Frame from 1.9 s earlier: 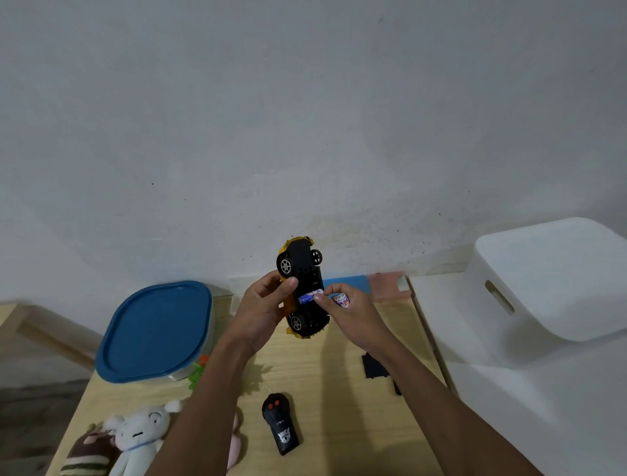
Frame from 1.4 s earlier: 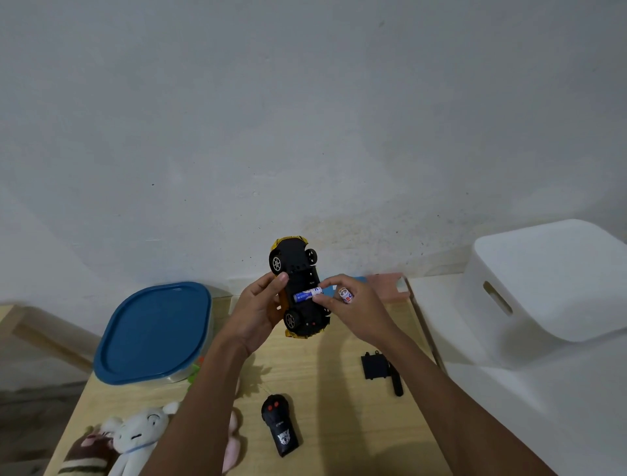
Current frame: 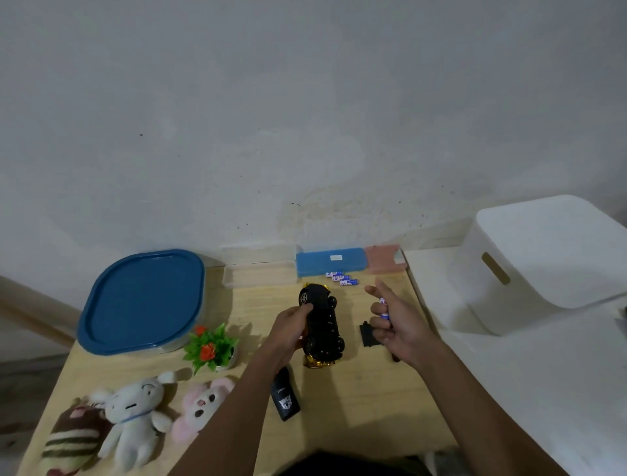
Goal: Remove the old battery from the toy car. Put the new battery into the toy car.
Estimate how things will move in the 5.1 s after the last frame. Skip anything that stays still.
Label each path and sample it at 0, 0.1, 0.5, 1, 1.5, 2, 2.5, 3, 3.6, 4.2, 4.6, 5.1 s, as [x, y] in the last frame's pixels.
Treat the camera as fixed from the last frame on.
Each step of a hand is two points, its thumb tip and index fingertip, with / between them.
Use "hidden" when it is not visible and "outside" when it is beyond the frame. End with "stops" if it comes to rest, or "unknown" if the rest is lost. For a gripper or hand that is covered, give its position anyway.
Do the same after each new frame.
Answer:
yellow and black toy car: [320, 325] [325, 329] [329, 336] [323, 337] [318, 338] stops
bunch of blue and white batteries: [384, 309] [389, 315] [398, 317] [416, 313] [415, 275] [388, 268] [383, 268] [388, 255] [406, 241] [373, 267] stops
left hand: [310, 306]/[317, 312] [316, 312]/[321, 319] [317, 317]/[322, 324] [308, 320]/[309, 322] [359, 274]/[359, 270] [380, 270]/[382, 274] [373, 271]/[378, 275] [373, 271]/[373, 269] [369, 268]/[378, 280] [365, 271]/[377, 277] stops
right hand: [376, 281]/[363, 290] [375, 283]/[364, 288] [382, 293]/[374, 293] [397, 300]/[390, 297] [400, 276]/[402, 272] [386, 265]/[386, 255] [383, 266]/[390, 266] [387, 258]/[399, 256] [392, 234]/[403, 241] [369, 267]/[366, 262] [397, 244]/[399, 243] [384, 270]/[381, 257]

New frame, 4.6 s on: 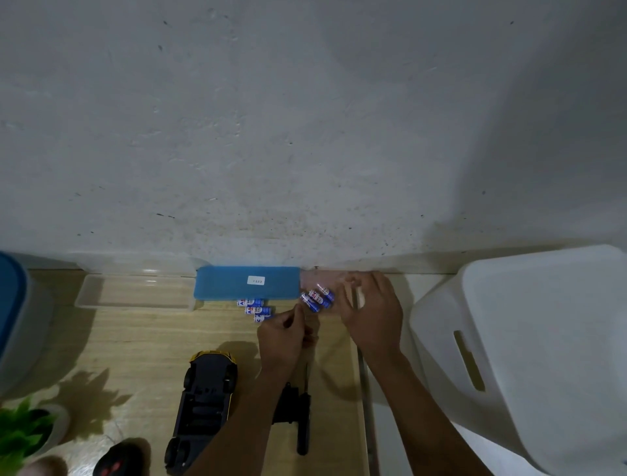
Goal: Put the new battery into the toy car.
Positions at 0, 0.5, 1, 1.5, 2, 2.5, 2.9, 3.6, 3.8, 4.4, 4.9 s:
yellow and black toy car: [203, 407] [203, 407] [203, 407] [203, 407] [211, 411] [159, 395] [156, 395] [155, 372] [143, 361] [144, 362] [134, 361]
blue and white battery: [263, 318] [263, 318] [263, 318] [263, 318] [265, 327] [161, 382] [152, 380] [150, 351] [138, 341] [138, 343] [127, 344]
blue and white battery: [258, 310] [258, 310] [258, 310] [258, 310] [258, 310] [258, 310] [258, 310] [258, 310] [258, 310] [253, 317] [156, 342]
left hand: [299, 307]/[310, 315] [302, 312]/[310, 313] [303, 300]/[308, 305] [231, 313]/[211, 297] [222, 384]/[199, 382] [125, 355]/[184, 352] [121, 360]/[183, 340] [115, 347]/[162, 327] [103, 334]/[145, 315] [105, 334]/[147, 321] [92, 335]/[140, 318]
right hand: [345, 285]/[350, 280] [325, 309]/[327, 286] [318, 302]/[332, 277] [282, 333]/[276, 316] [260, 327]/[259, 309] [161, 378]/[178, 359] [147, 381]/[169, 368] [205, 349]/[195, 331] [264, 330]/[269, 322] [260, 317]/[264, 309] [150, 344]/[163, 313]

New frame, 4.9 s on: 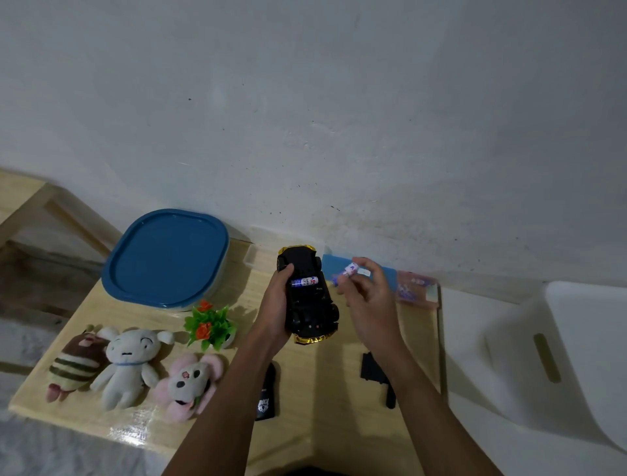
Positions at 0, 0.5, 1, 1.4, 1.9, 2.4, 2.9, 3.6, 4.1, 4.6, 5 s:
yellow and black toy car: [308, 293] [315, 299] [319, 306] [325, 306] [310, 295] [306, 294] [303, 288] [311, 294] [309, 295] [314, 304] [317, 306]
blue and white battery: [305, 282] [317, 289] [321, 297] [327, 297] [309, 283] [305, 282] [301, 276] [313, 284] [311, 286] [316, 294] [318, 297]
blue and white battery: [345, 274] [318, 298] [324, 304] [329, 304] [311, 293] [307, 293] [304, 284] [316, 291] [314, 293] [317, 302] [319, 303]
blue and white battery: [355, 288] [355, 288] [355, 288] [355, 288] [355, 288] [351, 296] [357, 294] [328, 297] [317, 303] [319, 314] [322, 315]
left hand: [294, 268]/[311, 269] [308, 275]/[315, 268] [309, 282]/[317, 270] [314, 281]/[325, 268] [299, 271]/[305, 262] [295, 273]/[301, 265] [291, 265]/[300, 262] [300, 271]/[312, 267] [298, 274]/[317, 273] [305, 281]/[328, 285] [309, 283]/[329, 285]
right hand: [343, 274]/[350, 258] [315, 303]/[318, 288] [314, 307]/[339, 281] [318, 308]/[332, 293] [359, 305]/[359, 294] [355, 295]/[356, 292] [359, 287]/[355, 285] [332, 298]/[343, 289] [326, 312]/[333, 291] [331, 327]/[333, 307] [341, 330]/[339, 306]

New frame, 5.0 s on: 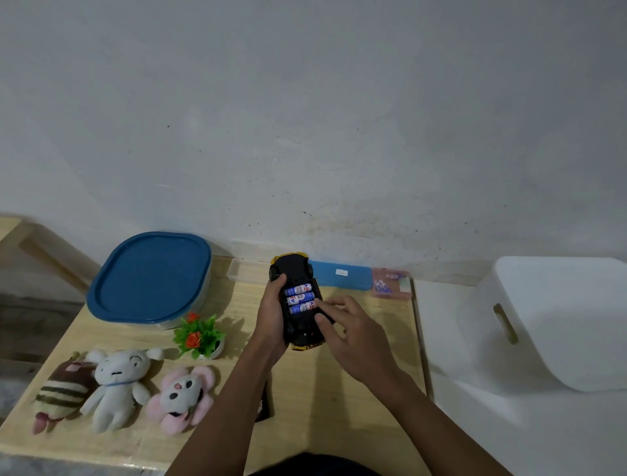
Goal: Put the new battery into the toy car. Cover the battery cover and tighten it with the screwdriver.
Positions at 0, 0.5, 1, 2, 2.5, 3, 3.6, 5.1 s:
yellow and black toy car: [298, 299] [310, 307] [303, 304] [312, 312] [314, 313] [315, 313] [321, 311] [303, 300]
blue and white battery: [303, 307] [313, 313] [306, 311] [312, 321] hidden hidden hidden hidden
black battery cover: [358, 361] [358, 361] [356, 353] [312, 301] [314, 307] [314, 309] [321, 309] [308, 302]
black-handled screwdriver: [377, 368] [377, 368] [377, 368] [377, 368] [377, 368] [377, 368] [377, 368] [352, 308]
left hand: [288, 279]/[308, 282] [300, 283]/[312, 283] [292, 282]/[306, 283] [303, 282]/[324, 290] [304, 283]/[326, 292] [307, 290]/[328, 295] [317, 294]/[328, 285] [308, 289]/[304, 270]
right hand: [320, 315]/[317, 296] [365, 361]/[374, 342] [363, 342]/[365, 338] [329, 290]/[325, 288] [331, 294]/[326, 292] [328, 295]/[331, 294] [329, 292]/[324, 293] [346, 305]/[347, 308]

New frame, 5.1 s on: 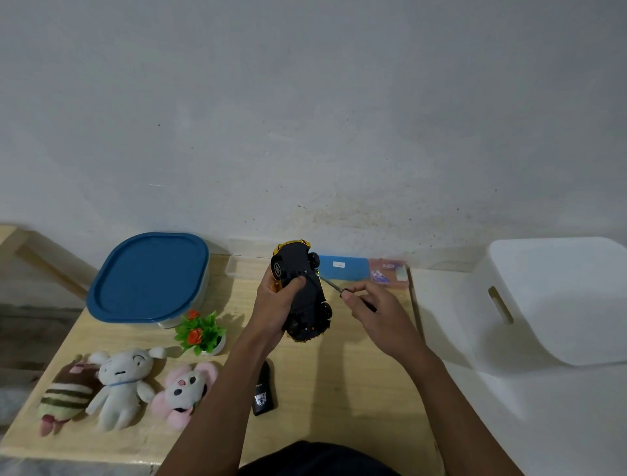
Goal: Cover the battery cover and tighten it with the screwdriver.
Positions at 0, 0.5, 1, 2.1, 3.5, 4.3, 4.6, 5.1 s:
yellow and black toy car: [301, 291] [303, 291] [302, 293] [304, 298] [293, 295] [277, 301] [275, 303] [280, 301]
black battery cover: [306, 292] [308, 294] [308, 296] [312, 302] [302, 298] [285, 305] [283, 307] [288, 304]
black-handled screwdriver: [349, 294] [342, 291] [343, 288] [345, 285] [332, 282] [308, 292] [305, 293] [311, 296]
left hand: [305, 279]/[301, 261] [307, 280]/[303, 263] [308, 282]/[302, 260] [312, 287]/[308, 264] [301, 284]/[297, 261] [285, 291]/[283, 268] [282, 293]/[281, 269] [287, 289]/[284, 266]
right hand: [343, 293]/[344, 296] [336, 288]/[340, 293] [335, 286]/[345, 288] [346, 294]/[353, 284] [333, 286]/[344, 279] [312, 291]/[326, 289] [312, 282]/[324, 298] [313, 305]/[325, 295]

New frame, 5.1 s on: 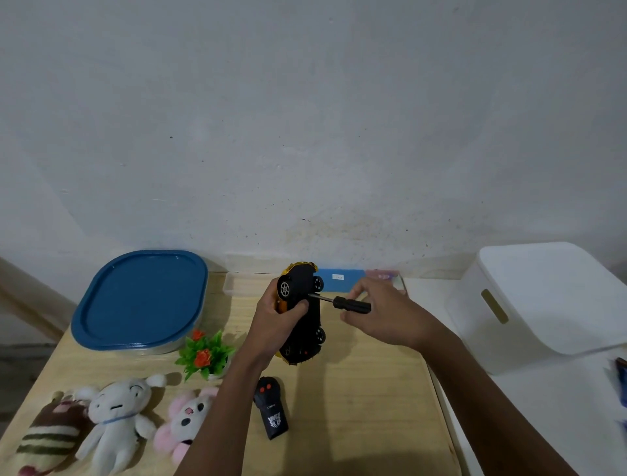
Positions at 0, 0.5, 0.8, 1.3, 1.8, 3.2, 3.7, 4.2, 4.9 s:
yellow and black toy car: [300, 312] [298, 315] [291, 315] [288, 315] [290, 316] [295, 320] [304, 319] [324, 316] [345, 355]
black battery cover: [309, 315] [307, 318] [299, 318] [297, 318] [299, 318] [304, 322] [313, 321] [329, 317] hidden
black-handled screwdriver: [342, 302] [342, 301] [336, 306] [332, 301] [333, 302] [341, 305] [347, 308] [365, 312] [398, 281]
left hand: [307, 300]/[302, 277] [306, 303]/[303, 281] [301, 303]/[297, 280] [298, 304]/[295, 281] [300, 304]/[296, 279] [305, 307]/[302, 282] [313, 307]/[312, 283] [327, 303]/[327, 278] [360, 344]/[330, 328]
right hand: [338, 313]/[347, 302] [339, 300]/[352, 309] [333, 311]/[346, 305] [330, 299]/[339, 303] [329, 301]/[341, 306] [340, 295]/[350, 314] [340, 311]/[351, 312] [370, 301]/[372, 328] [398, 277]/[401, 300]

